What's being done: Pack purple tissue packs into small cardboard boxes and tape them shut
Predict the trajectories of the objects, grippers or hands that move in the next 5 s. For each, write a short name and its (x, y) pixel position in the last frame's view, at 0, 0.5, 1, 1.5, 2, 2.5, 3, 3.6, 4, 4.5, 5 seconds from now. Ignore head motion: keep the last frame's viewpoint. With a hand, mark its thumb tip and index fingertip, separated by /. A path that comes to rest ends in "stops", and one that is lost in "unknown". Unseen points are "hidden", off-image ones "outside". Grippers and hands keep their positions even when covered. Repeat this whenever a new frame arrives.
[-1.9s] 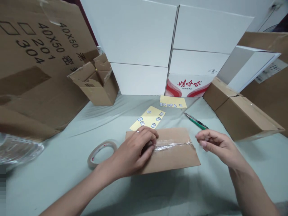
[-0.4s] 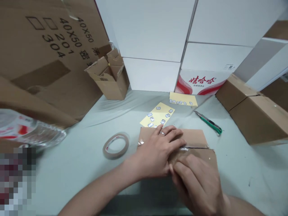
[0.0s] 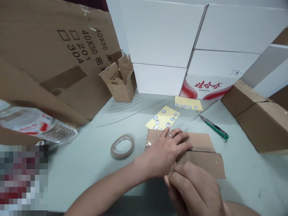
small brown cardboard box: (185, 154) (182, 155) (175, 150) (174, 147) (174, 146) (174, 148) stops
long strip of used clear tape: (178, 161) (188, 150) (179, 146) (125, 141) (112, 136) (128, 149) (115, 122) (121, 124) (125, 125) (125, 124) (127, 127)
left hand: (179, 155)/(191, 149) (185, 154)/(190, 155) (178, 149)/(178, 156) (111, 135)/(108, 140) (93, 135)/(90, 137) (111, 148)/(121, 144) (105, 129)/(109, 118) (128, 121)/(127, 116) (127, 120)/(125, 118) (130, 121)/(129, 118) (127, 119)/(125, 116)
right hand: (169, 176)/(165, 181) (197, 149)/(189, 144) (181, 169)/(183, 135) (186, 163)/(187, 135) (186, 163)/(187, 136) (189, 166)/(186, 138) stops

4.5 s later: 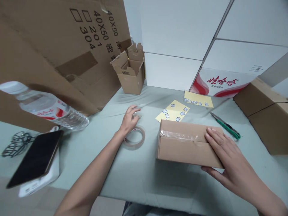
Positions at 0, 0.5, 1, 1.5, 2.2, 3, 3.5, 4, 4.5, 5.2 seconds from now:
small brown cardboard box: (191, 143) (191, 142) (191, 143) (197, 144) stops
long strip of used clear tape: (135, 115) (137, 119) (136, 117) (160, 106) (169, 101) (178, 97) (180, 93) stops
left hand: (141, 112)/(140, 110) (137, 110)/(135, 108) (140, 114)/(138, 114) (163, 94)/(164, 96) (175, 84)/(184, 88) (169, 94)/(175, 99) (151, 120)/(155, 120) (167, 152)/(172, 136) (174, 147)/(179, 149) (180, 144)/(181, 126)
right hand: (203, 161)/(205, 135) (203, 161)/(205, 134) (203, 161)/(205, 134) (226, 129)/(219, 110) (168, 101)/(169, 86) (175, 95)/(176, 94) (182, 92)/(184, 94) unknown

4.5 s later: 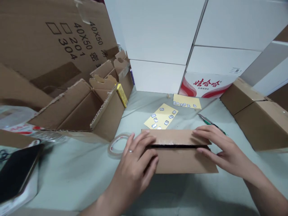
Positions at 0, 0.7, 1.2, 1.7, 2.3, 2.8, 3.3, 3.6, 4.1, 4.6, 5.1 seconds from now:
small brown cardboard box: (178, 151) (175, 152) (176, 151) (179, 153) (178, 152) (179, 151) (177, 148) (165, 151) (163, 153) (168, 166) (174, 154)
small scrap of clear tape: hidden (159, 142) (164, 134) (169, 125) (174, 96) (169, 97) (170, 95) hidden hidden hidden hidden
small blue and white label sticker: hidden hidden hidden hidden hidden hidden hidden hidden (198, 157) (189, 124) (164, 118)
left hand: (153, 155)/(158, 156) (160, 150)/(158, 133) (136, 128)/(147, 133) (164, 125)/(162, 130) (157, 149)/(163, 148) (143, 161)/(155, 154) (183, 177)/(179, 132) (151, 165)/(167, 131) (145, 163)/(159, 129) (155, 179)/(172, 144) (183, 188)/(179, 148)
right hand: (198, 147)/(191, 135) (158, 140)/(165, 147) (176, 133)/(169, 129) (169, 126)/(175, 129) (174, 96)/(175, 96) (166, 97)/(168, 94) (168, 95)/(170, 93) (195, 111)/(194, 114) (197, 160)/(200, 154) (186, 124)/(187, 126) (162, 118)/(162, 115)

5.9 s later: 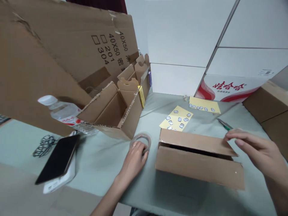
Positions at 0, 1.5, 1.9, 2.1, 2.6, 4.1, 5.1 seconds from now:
small brown cardboard box: (198, 156) (193, 158) (203, 159) (206, 171) stops
roll of clear tape: (140, 144) (158, 129) (180, 131) (197, 136) (203, 150) (201, 146) (195, 135)
left hand: (146, 149)/(146, 151) (160, 145)/(160, 134) (180, 149)/(181, 129) (199, 155)/(201, 128) (198, 176)/(190, 155) (184, 138)/(186, 139) (189, 128)/(183, 117)
right hand: (235, 141)/(228, 143) (216, 178)/(211, 158) (224, 181)/(222, 158) (231, 170)/(231, 155) (222, 161)/(225, 164) (226, 163)/(232, 170) (226, 155)/(219, 161)

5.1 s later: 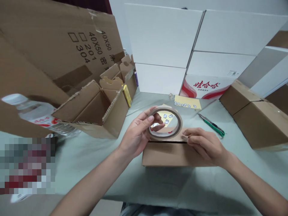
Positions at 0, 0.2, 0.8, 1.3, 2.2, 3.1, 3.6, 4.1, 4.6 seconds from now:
roll of clear tape: (165, 123) (167, 126) (166, 131) (169, 130) (163, 131) (161, 132) (132, 122) (131, 139) (131, 139)
green utility knife: (212, 125) (212, 125) (212, 125) (212, 125) (211, 124) (196, 160) (208, 123) (193, 126) (193, 126)
left hand: (158, 117)/(157, 110) (163, 120)/(164, 110) (162, 126)/(168, 117) (167, 127)/(174, 119) (154, 134)/(155, 129) (151, 136)/(154, 131) (124, 117)/(126, 122) (130, 132)/(129, 129) (154, 186)/(139, 128)
right hand: (193, 140)/(188, 145) (193, 143)/(188, 147) (192, 147)/(186, 150) (184, 173)/(174, 143) (210, 125)/(211, 124) (204, 173)/(193, 155) (211, 130)/(210, 124) (213, 131)/(209, 124) (185, 171)/(174, 144)

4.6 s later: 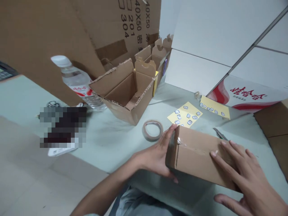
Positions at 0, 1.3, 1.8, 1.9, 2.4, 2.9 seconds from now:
small brown cardboard box: (202, 157) (217, 181) (221, 174) (222, 175) (222, 184) (223, 180)
small blue and white label sticker: hidden hidden (189, 123) (190, 125) (270, 140) outside
left hand: (178, 189)/(174, 124) outside/(206, 187) outside/(214, 193) outside/(215, 192) outside/(208, 178) outside/(199, 168)
right hand: (216, 186)/(213, 155) (219, 124)/(215, 122) (186, 120)/(185, 118) (188, 122)/(186, 120) (268, 142)/(261, 145) outside

